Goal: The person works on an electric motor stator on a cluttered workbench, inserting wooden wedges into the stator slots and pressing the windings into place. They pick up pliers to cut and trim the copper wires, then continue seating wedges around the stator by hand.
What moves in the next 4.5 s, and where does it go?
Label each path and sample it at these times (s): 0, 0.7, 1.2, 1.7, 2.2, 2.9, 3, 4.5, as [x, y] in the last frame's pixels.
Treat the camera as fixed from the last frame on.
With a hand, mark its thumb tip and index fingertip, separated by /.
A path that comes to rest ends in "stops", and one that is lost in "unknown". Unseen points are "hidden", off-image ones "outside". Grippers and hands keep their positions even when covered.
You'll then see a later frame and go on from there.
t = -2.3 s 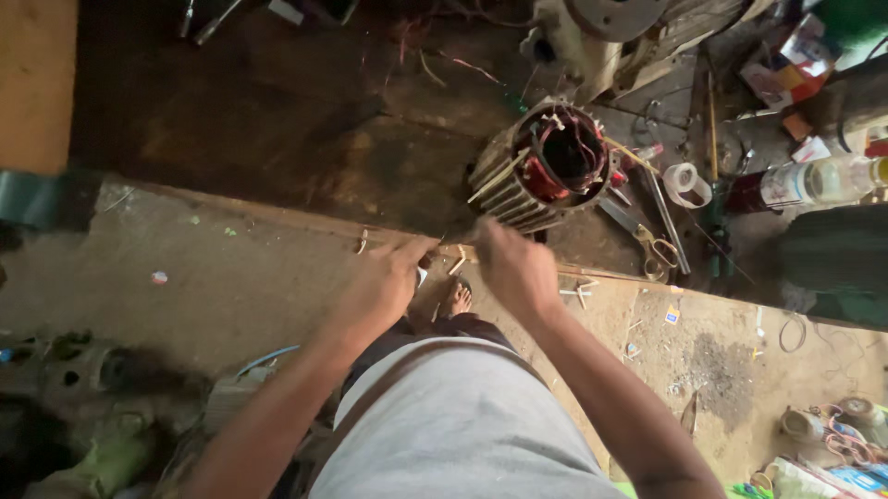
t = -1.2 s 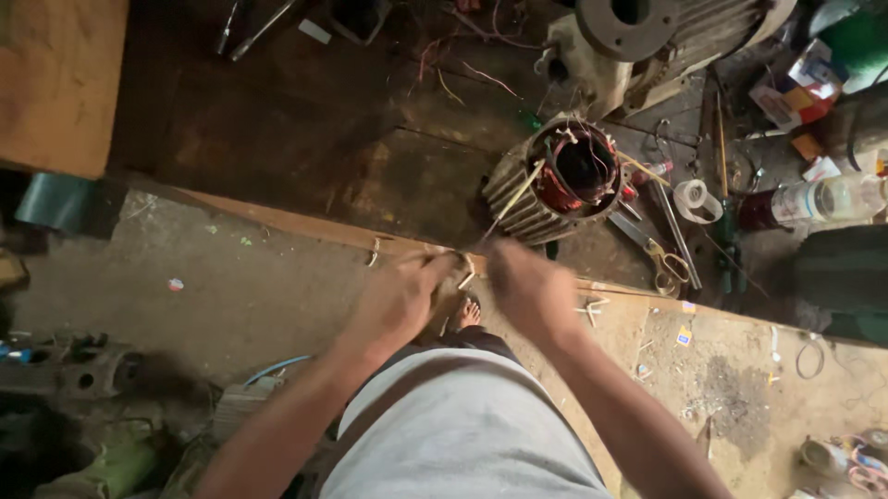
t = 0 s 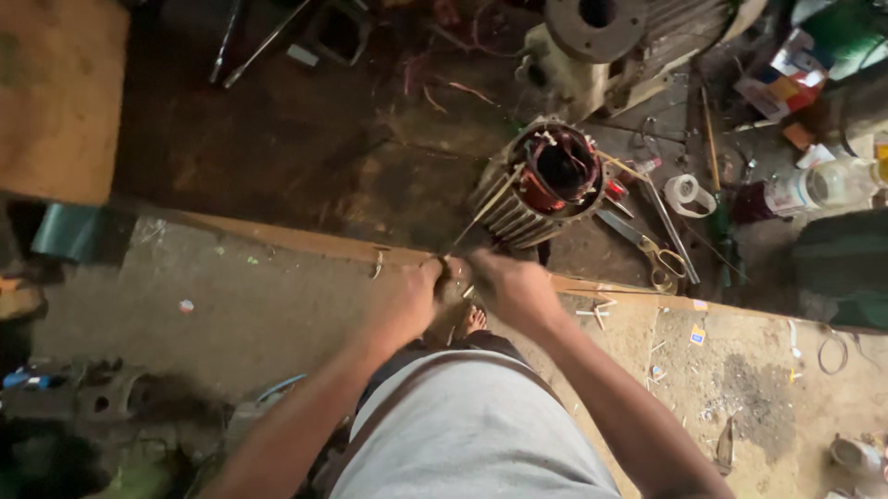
dark metal scraping blade: [469, 270] [487, 251] [486, 255] [511, 229] [467, 269] [487, 253] [462, 277] [474, 261]
left hand: [442, 289]/[441, 270] [419, 268]/[427, 240] [428, 276]/[434, 253] [456, 263]/[455, 254] [420, 276]/[438, 249] [424, 277]/[434, 263] stops
right hand: [475, 270]/[477, 257] [480, 257]/[474, 239] [487, 250]/[489, 240] [515, 240]/[521, 226] [477, 264]/[471, 247] [478, 259]/[479, 253] [474, 263]/[474, 246] [480, 262]/[481, 258]

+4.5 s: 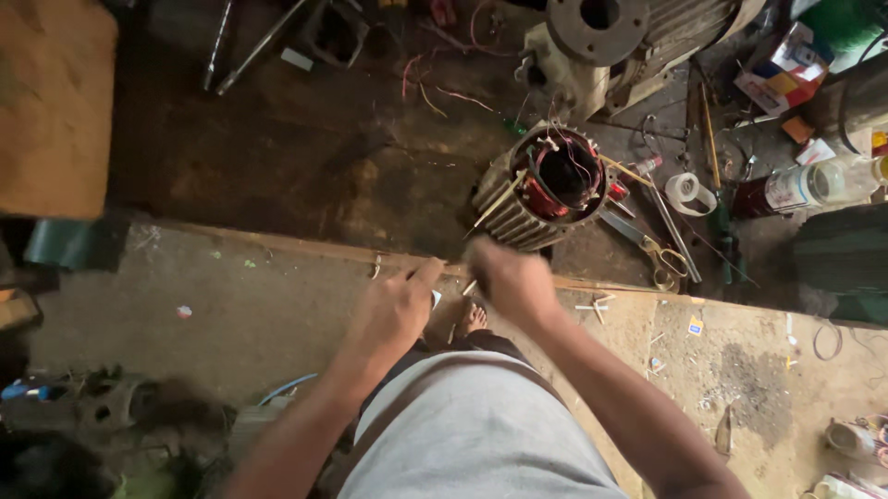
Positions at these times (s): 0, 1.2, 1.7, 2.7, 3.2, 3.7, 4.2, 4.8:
dark metal scraping blade: [476, 263] [459, 278] hidden hidden [487, 242] [472, 238] [473, 264] [451, 283]
right hand: [483, 264]/[483, 261] [472, 271]/[466, 255] [468, 273]/[464, 260] [467, 257]/[463, 260] [484, 255]/[488, 246] [474, 271]/[471, 260] [475, 271]/[475, 252] [465, 278]/[459, 254]

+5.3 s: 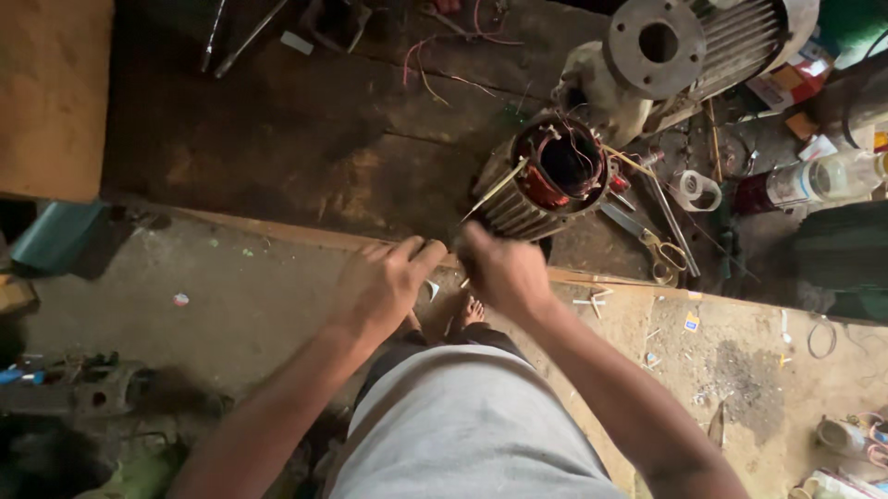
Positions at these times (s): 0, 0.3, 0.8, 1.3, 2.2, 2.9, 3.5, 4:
dark metal scraping blade: [465, 249] [475, 230] [538, 224] [478, 230] [451, 278] [529, 212] [472, 238] [592, 275]
left hand: [419, 271]/[430, 251] [428, 270]/[439, 240] [477, 201]/[469, 197] [421, 256]/[422, 264] [425, 307]/[433, 278] [426, 249]/[421, 238] [411, 282]/[426, 253] [328, 296]/[290, 254]
right hand: [470, 242]/[475, 235] [465, 249]/[474, 243] [536, 234]/[545, 226] [469, 246]/[479, 238] [466, 274]/[457, 255] [524, 228]/[527, 221] [465, 248]/[477, 247] [585, 279]/[585, 268]

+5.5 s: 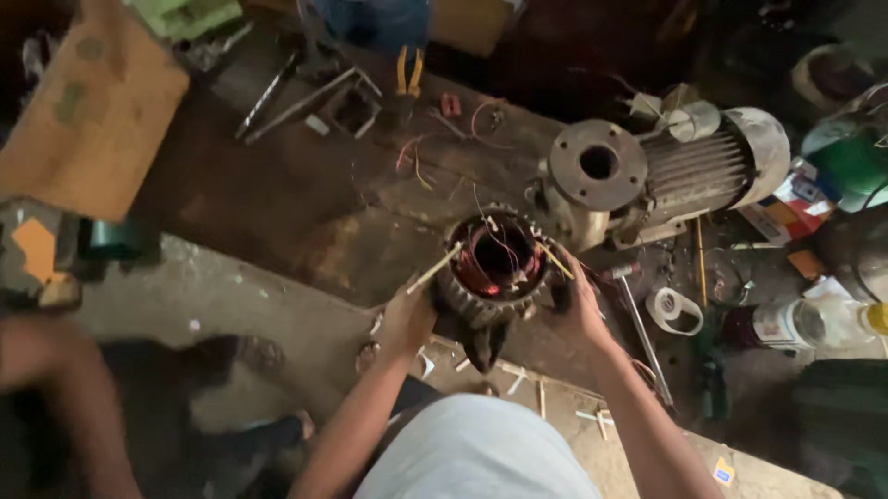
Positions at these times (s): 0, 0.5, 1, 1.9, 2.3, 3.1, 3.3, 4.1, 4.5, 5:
finned motor stator with copper windings: [494, 266] [465, 263] [458, 256] stops
dark metal scraping blade: [559, 288] [538, 355] [516, 425] [467, 345] [446, 321] [422, 376] [461, 355] [442, 365] [431, 354] [417, 339]
left hand: [434, 295]/[435, 285] [433, 233]/[456, 222] [408, 266]/[408, 254] [450, 318]/[460, 298] [391, 328]/[405, 331] [394, 357]/[401, 359] [384, 344]/[388, 315] [377, 348]/[399, 337] [390, 343]/[401, 346] [364, 348]/[383, 339]
right hand: [523, 297]/[548, 226] [440, 343]/[518, 329] [487, 411]/[528, 378] [457, 361]/[459, 318] [459, 348]/[459, 329] [430, 375]/[434, 366] [449, 370]/[455, 357] [435, 366]/[441, 352] [443, 359]/[452, 343] [434, 365]/[442, 352]

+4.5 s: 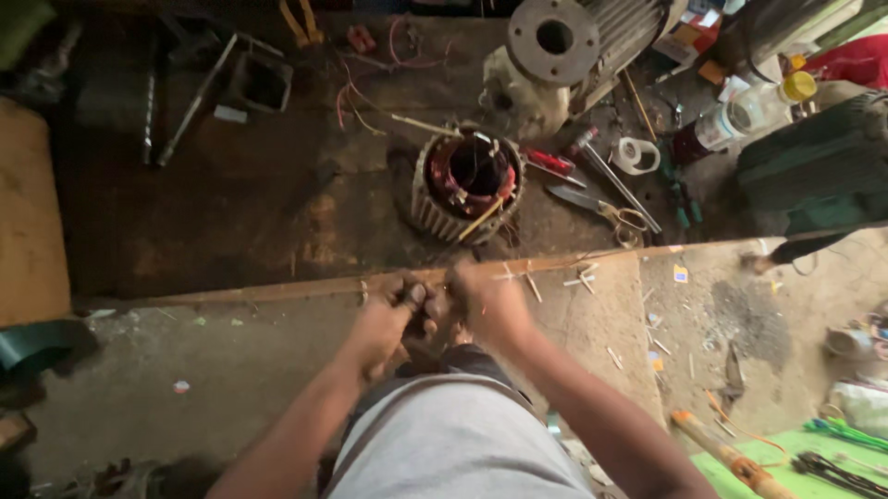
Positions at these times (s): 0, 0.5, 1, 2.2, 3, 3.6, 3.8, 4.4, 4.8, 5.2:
dark metal scraping blade: [459, 281] [442, 274] [425, 267] [404, 255] hidden hidden hidden [459, 268] [455, 291] [459, 288]
left hand: [419, 289]/[430, 287] [400, 305]/[414, 288] [402, 306]/[404, 293] [371, 291]/[373, 281] [351, 271]/[356, 263] [344, 266]/[353, 255] [345, 284]/[358, 273] [386, 293]/[402, 273] [406, 292]/[417, 275] [403, 305]/[416, 280]
right hand: [466, 281]/[467, 264] [465, 289]/[466, 275] [433, 296]/[435, 276] [408, 292]/[410, 275] [413, 274]/[409, 259] [399, 317]/[413, 247] [401, 307]/[402, 287] [450, 274]/[448, 289] [464, 283]/[457, 261] [462, 291]/[462, 289]

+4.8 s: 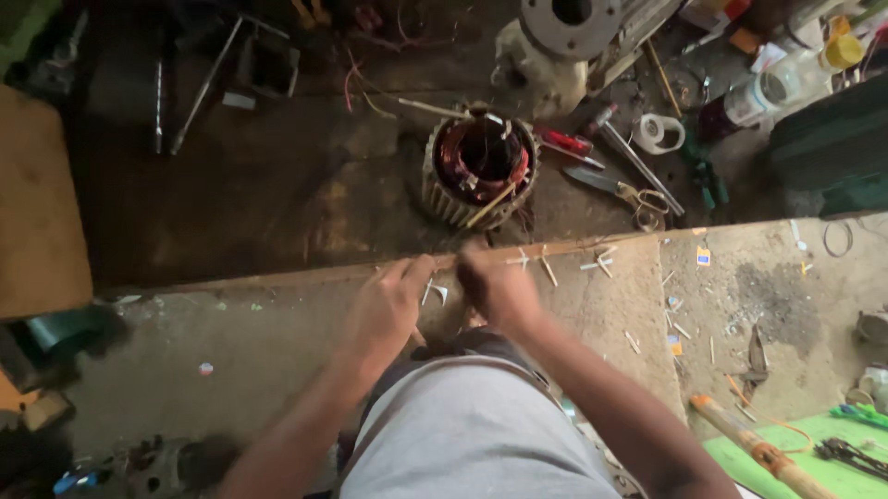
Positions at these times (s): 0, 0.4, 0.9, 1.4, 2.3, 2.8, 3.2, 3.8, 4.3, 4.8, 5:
dark metal scraping blade: [468, 277] [472, 275] [458, 279] [454, 284] [468, 277] [494, 263] [453, 282] [453, 279] [486, 244] [482, 246] [447, 285]
left hand: [417, 280]/[429, 262] [414, 293]/[427, 267] [410, 280]/[424, 255] [417, 291]/[431, 266] [420, 281]/[430, 262] [419, 283]/[436, 259] [425, 286]/[426, 275] [416, 282]/[428, 261] [437, 269]/[440, 262] [413, 285]/[429, 266] [417, 283]/[416, 275]
right hand: [477, 269]/[470, 246] [475, 277]/[475, 275] [475, 274]/[466, 244] [469, 291]/[458, 253] [479, 274]/[484, 266] [487, 267]/[487, 253] [469, 294]/[467, 274] [466, 292]/[462, 265] [482, 265]/[495, 258] [471, 260]/[482, 248] [468, 304]/[449, 261]

